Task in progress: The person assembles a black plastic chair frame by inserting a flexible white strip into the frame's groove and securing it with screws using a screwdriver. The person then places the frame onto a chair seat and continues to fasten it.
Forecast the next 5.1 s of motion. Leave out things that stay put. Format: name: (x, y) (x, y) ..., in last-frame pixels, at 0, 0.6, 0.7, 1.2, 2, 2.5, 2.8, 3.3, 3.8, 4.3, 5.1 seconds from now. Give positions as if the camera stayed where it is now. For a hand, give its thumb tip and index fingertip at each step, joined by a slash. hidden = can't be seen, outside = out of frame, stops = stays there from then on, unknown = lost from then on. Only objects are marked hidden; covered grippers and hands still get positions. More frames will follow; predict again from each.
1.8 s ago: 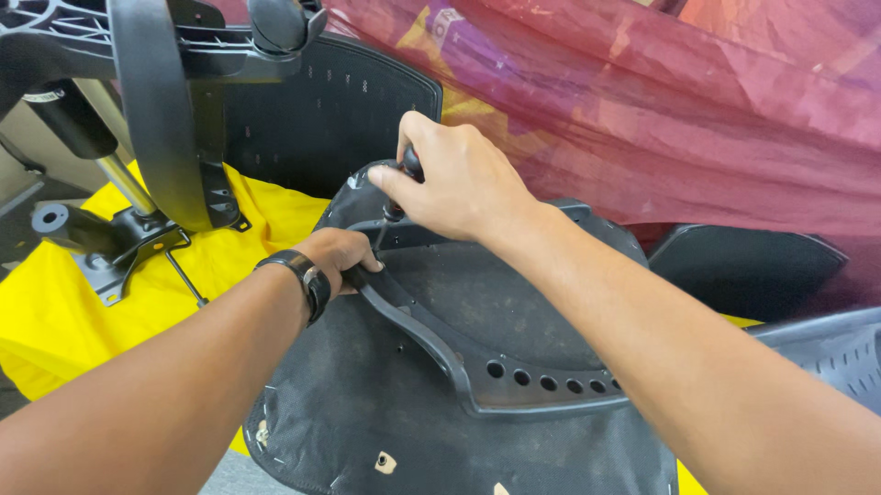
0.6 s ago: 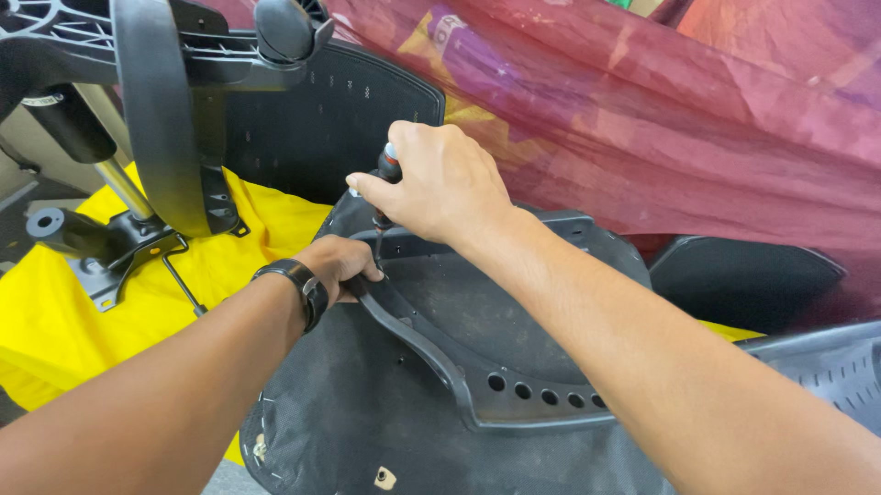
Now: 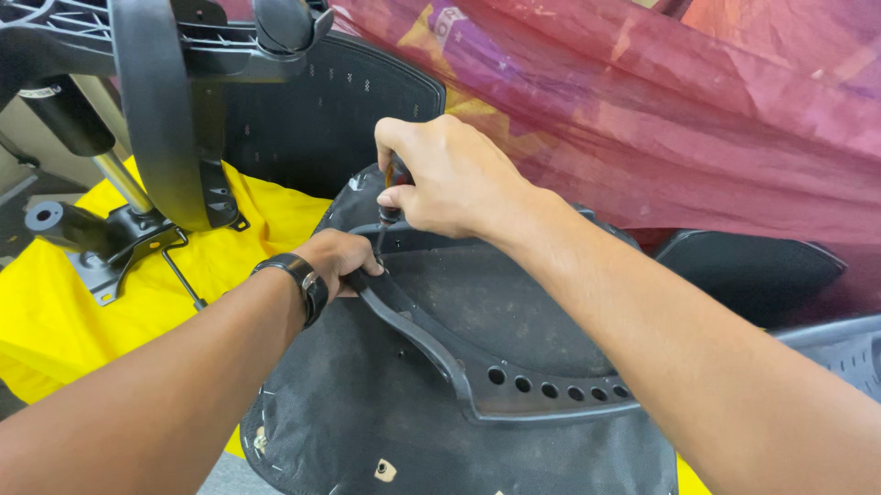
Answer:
black plastic armrest frame: (497, 388) (496, 386) (497, 385) (498, 383) (500, 378) (491, 379) (490, 376) (481, 379) (482, 382) (486, 378) (477, 373)
red and black screwdriver: (390, 206) (403, 205) (405, 206) (410, 207) (479, 281) (476, 286) (471, 287) (470, 292) (468, 281) (466, 277) (473, 284)
small metal screw: (381, 268) (382, 265) (382, 264) (382, 261) (387, 264) hidden hidden hidden hidden hidden (373, 250)
left hand: (379, 264)/(381, 260) (377, 263)/(382, 260) (376, 262)/(382, 260) (380, 262)/(379, 257) (374, 249)/(380, 250) (369, 247)/(365, 248) (375, 245)/(373, 246) (372, 253)/(364, 249) (369, 252)/(364, 252) (373, 249)/(367, 243) (363, 245)/(363, 247)
right hand: (381, 199)/(392, 164) (394, 177)/(441, 176) (398, 186)/(429, 165) (399, 156)/(435, 172) (510, 291)/(514, 281) (503, 296)/(506, 287) (486, 310)/(505, 291) (486, 311)/(505, 295) (480, 302)/(498, 289) (477, 300)/(502, 282) (569, 341)/(578, 329)

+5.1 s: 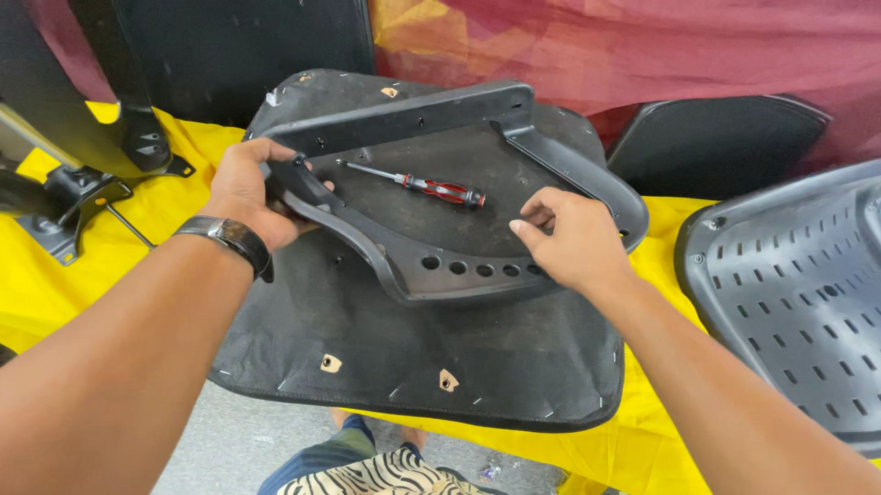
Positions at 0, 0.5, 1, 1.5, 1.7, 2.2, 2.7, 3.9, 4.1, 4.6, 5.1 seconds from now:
black plastic armrest frame: (431, 275) (430, 272) (441, 278) (414, 286) (402, 282) (395, 279) (395, 278) (431, 276) stops
small metal screw: (299, 161) (317, 162) (336, 162) (330, 186) (328, 177) (327, 170) (327, 168) (314, 165) (314, 164) hidden hidden
left hand: (283, 155)/(289, 159) (333, 177)/(334, 188) (335, 190)/(342, 185) (328, 214)/(326, 212) (322, 199)/(321, 200) (320, 195)/(315, 200) (324, 197)/(314, 201) (343, 191)/(339, 197) (341, 196)/(338, 201) (325, 165)/(339, 193) (292, 156)/(338, 189)
right hand: (516, 228)/(527, 215) (532, 213)/(543, 223) (664, 222)/(669, 238) (630, 341)/(637, 339) (614, 348)/(620, 344) (620, 341)/(621, 334) (629, 345)/(636, 339) (636, 105)/(646, 106) (541, 48)/(550, 43) (437, 74)/(435, 63) (382, 170)/(377, 158)

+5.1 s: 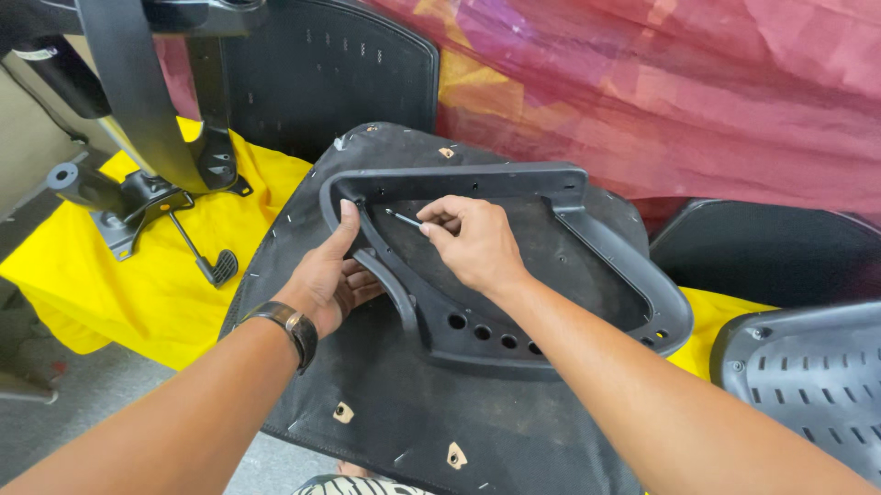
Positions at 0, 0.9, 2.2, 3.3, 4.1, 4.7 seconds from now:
left hand: (346, 203)/(380, 236) (355, 207)/(382, 242) (364, 212)/(379, 242) stops
right hand: (426, 228)/(424, 216) (395, 248)/(389, 244) (399, 266)/(390, 256) (405, 277)/(388, 253) (386, 247)/(400, 243) (389, 252)/(404, 245)

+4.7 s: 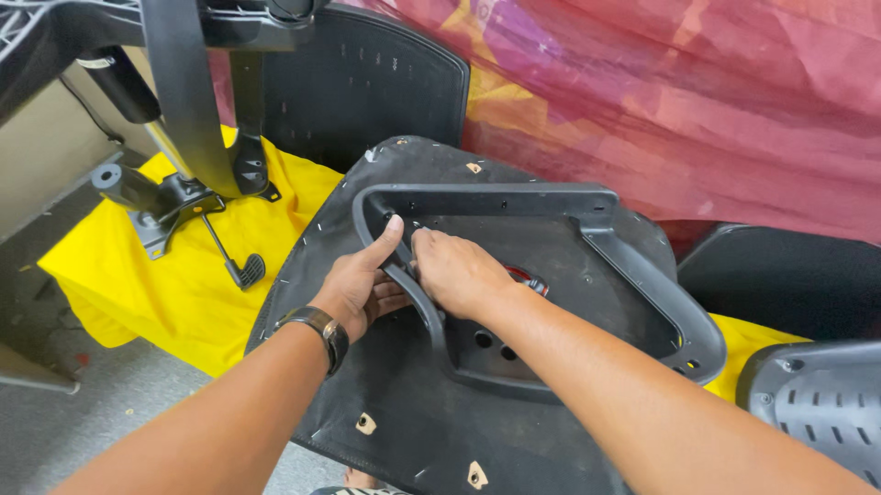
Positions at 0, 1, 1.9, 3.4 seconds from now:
right hand: (413, 264)/(428, 256) (417, 257)/(415, 252) (423, 278)/(418, 264) (461, 248)/(453, 231)

